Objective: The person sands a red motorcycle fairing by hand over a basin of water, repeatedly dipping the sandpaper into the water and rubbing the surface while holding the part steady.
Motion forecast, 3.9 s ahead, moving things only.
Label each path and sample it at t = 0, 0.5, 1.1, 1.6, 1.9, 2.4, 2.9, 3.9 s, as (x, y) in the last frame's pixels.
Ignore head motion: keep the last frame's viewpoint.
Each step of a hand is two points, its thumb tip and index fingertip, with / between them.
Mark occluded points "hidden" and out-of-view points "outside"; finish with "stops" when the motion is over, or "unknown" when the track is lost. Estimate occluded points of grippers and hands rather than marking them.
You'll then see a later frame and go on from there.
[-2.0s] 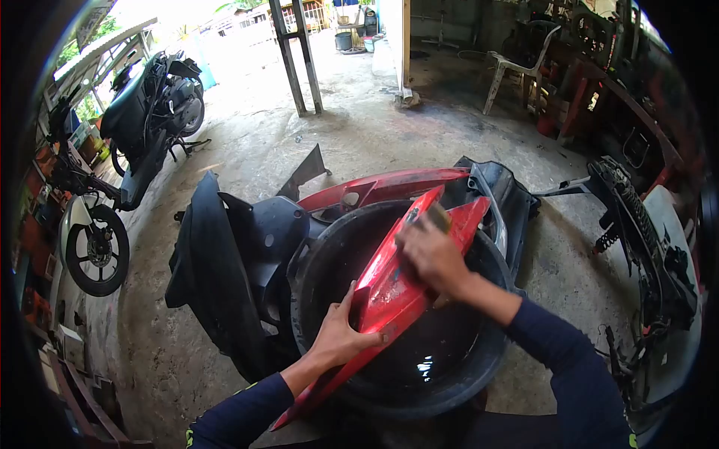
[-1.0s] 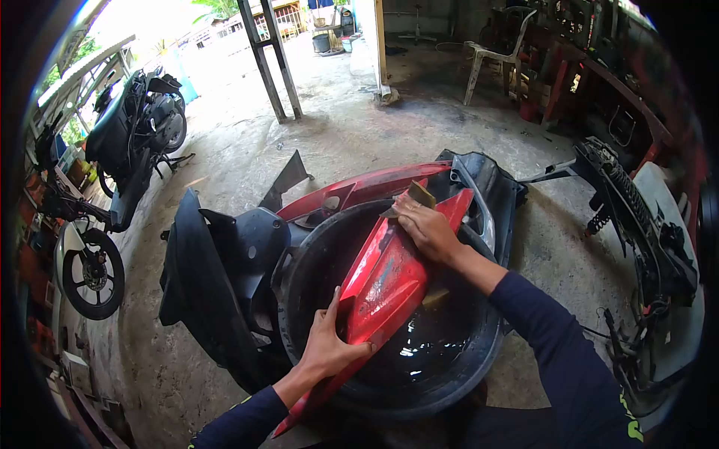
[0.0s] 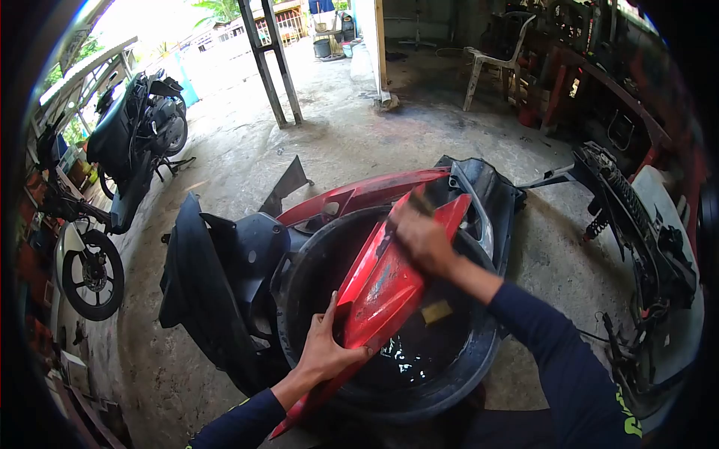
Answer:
folded piece of sandpaper: (412, 210) (390, 248) (380, 244) (366, 282) (375, 279) (395, 242) (397, 246) (392, 251)
left hand: (368, 350)/(329, 288) (367, 348)/(331, 290) (368, 344)/(333, 288) (369, 342)/(346, 292) (367, 341)/(348, 296) (367, 338)/(353, 298) (365, 339)/(355, 305) (366, 339)/(353, 304)
right hand: (402, 233)/(395, 221) (382, 289)/(370, 272) (368, 280)/(357, 262) (362, 321)/(343, 298) (368, 314)/(350, 294) (378, 278)/(364, 258) (378, 279)/(370, 262) (377, 286)/(368, 272)

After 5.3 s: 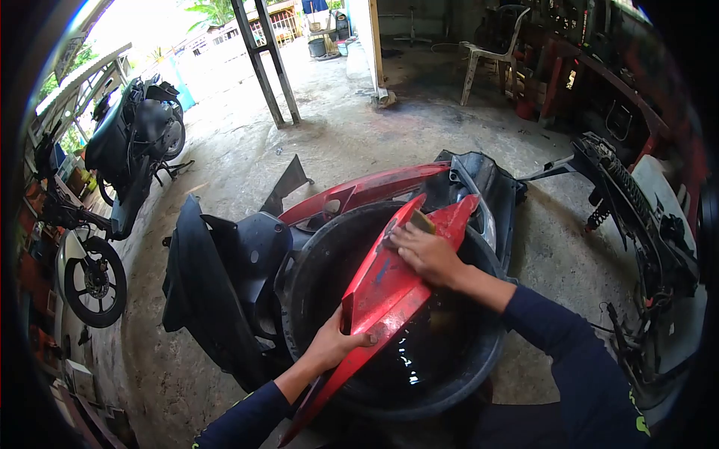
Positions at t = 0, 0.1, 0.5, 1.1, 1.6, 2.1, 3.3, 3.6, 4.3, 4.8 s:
folded piece of sandpaper: (413, 227) (393, 251) (391, 269) (398, 265) (419, 221) (393, 262) (419, 223) (418, 221) (403, 246) (422, 223)
right hand: (401, 251)/(391, 235) (385, 280)/(375, 263) (386, 297)/(376, 281) (395, 274)/(388, 255) (400, 239)/(398, 227) (380, 296)/(367, 276) (396, 249)/(393, 232) (397, 243)/(393, 227) (385, 273)/(380, 255) (406, 243)/(402, 233)

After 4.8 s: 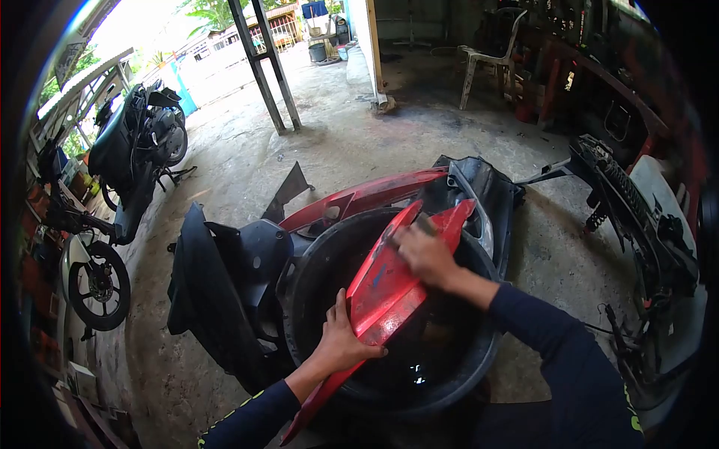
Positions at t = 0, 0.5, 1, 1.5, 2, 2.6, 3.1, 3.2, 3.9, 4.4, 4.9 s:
folded piece of sandpaper: (418, 229) (394, 266) (414, 220) (398, 247) (395, 244) (404, 240) (405, 239) (412, 224) (392, 250) (414, 225) (381, 269)
right hand: (402, 249)/(398, 239) (389, 292)/(380, 275) (405, 243)/(399, 229) (394, 278)/(389, 266) (385, 274)/(382, 260) (392, 262)/(391, 253) (394, 266)/(389, 252) (399, 247)/(399, 237) (386, 272)/(380, 257) (403, 250)/(399, 236) (379, 296)/(369, 281)

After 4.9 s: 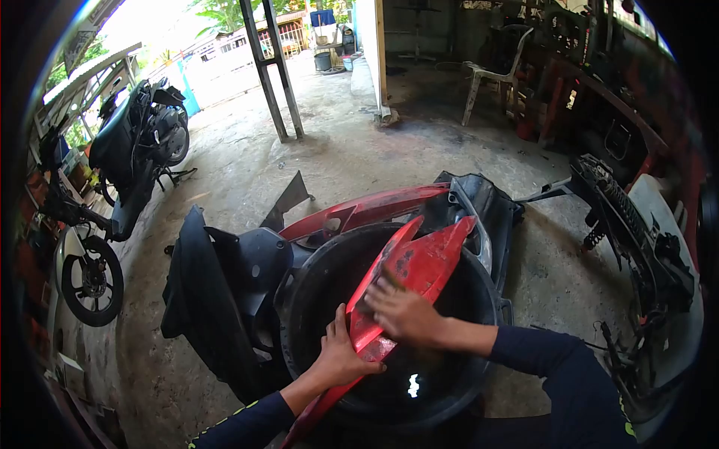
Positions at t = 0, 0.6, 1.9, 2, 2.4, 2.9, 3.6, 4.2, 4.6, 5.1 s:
folded piece of sandpaper: (383, 284) (390, 277) (401, 260) (417, 237) (393, 274) (417, 238) (408, 253) (415, 244) (381, 287) (413, 244)
right hand: (379, 311)/(371, 295) (379, 305)/(376, 296) (393, 288)/(385, 272) (404, 261)/(402, 249) (385, 305)/(377, 285) (397, 253)/(398, 238) (394, 279)/(391, 265) (402, 266)/(400, 257) (379, 308)/(371, 293) (400, 271)/(396, 257)

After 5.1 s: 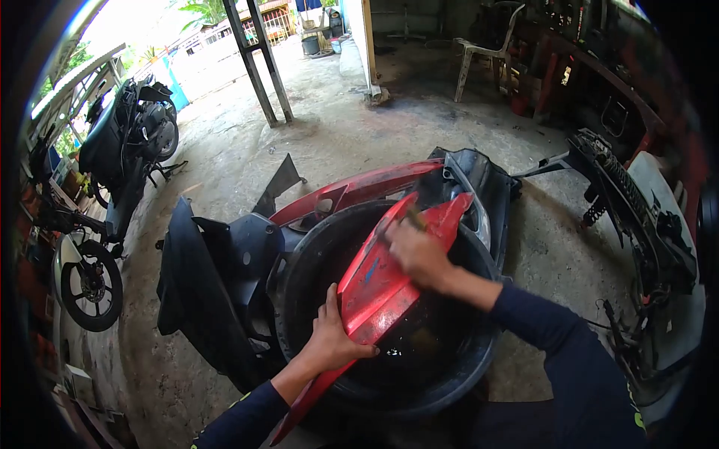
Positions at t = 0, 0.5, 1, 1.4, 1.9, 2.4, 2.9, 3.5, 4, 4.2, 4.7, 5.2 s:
folded piece of sandpaper: (407, 221) (410, 221) (377, 268) (404, 231) (387, 260) (391, 259) (405, 233) (411, 225) (395, 241) (383, 262) (415, 218) (400, 239)
right hand: (395, 250)/(390, 236) (398, 247)/(392, 235) (369, 302)/(363, 285) (390, 258)/(388, 253) (376, 284)/(381, 281) (379, 286)/(374, 271) (390, 262)/(389, 252) (397, 255)/(391, 242) (389, 268)/(377, 252) (381, 294)/(367, 277) (401, 248)/(394, 232) (393, 268)/(383, 250)

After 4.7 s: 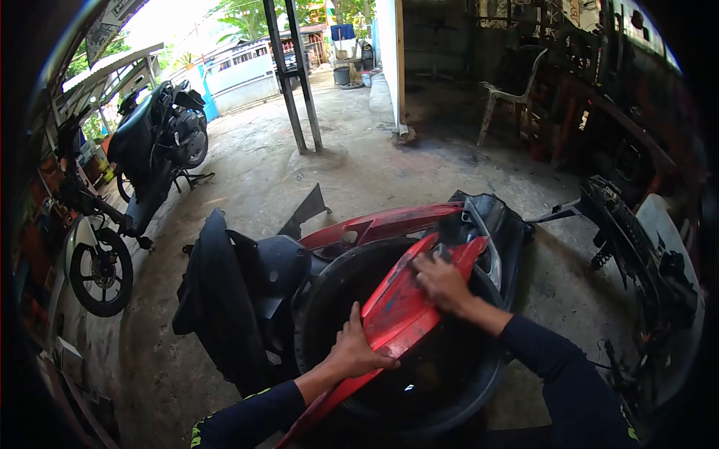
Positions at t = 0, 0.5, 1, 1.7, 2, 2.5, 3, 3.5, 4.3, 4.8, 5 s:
folded piece of sandpaper: (435, 256) (421, 274) (404, 294) (405, 294) (406, 290) (404, 290) (432, 255) (413, 275) (411, 281) (430, 254) (415, 272)
right hand: (420, 282)/(414, 268) (411, 299)/(404, 283) (393, 321)/(384, 306) (396, 320)/(387, 303) (396, 319)/(387, 305) (395, 317)/(389, 299) (420, 275)/(416, 262) (406, 305)/(397, 292) (397, 301)/(397, 294) (415, 277)/(416, 270) (402, 298)/(402, 285)

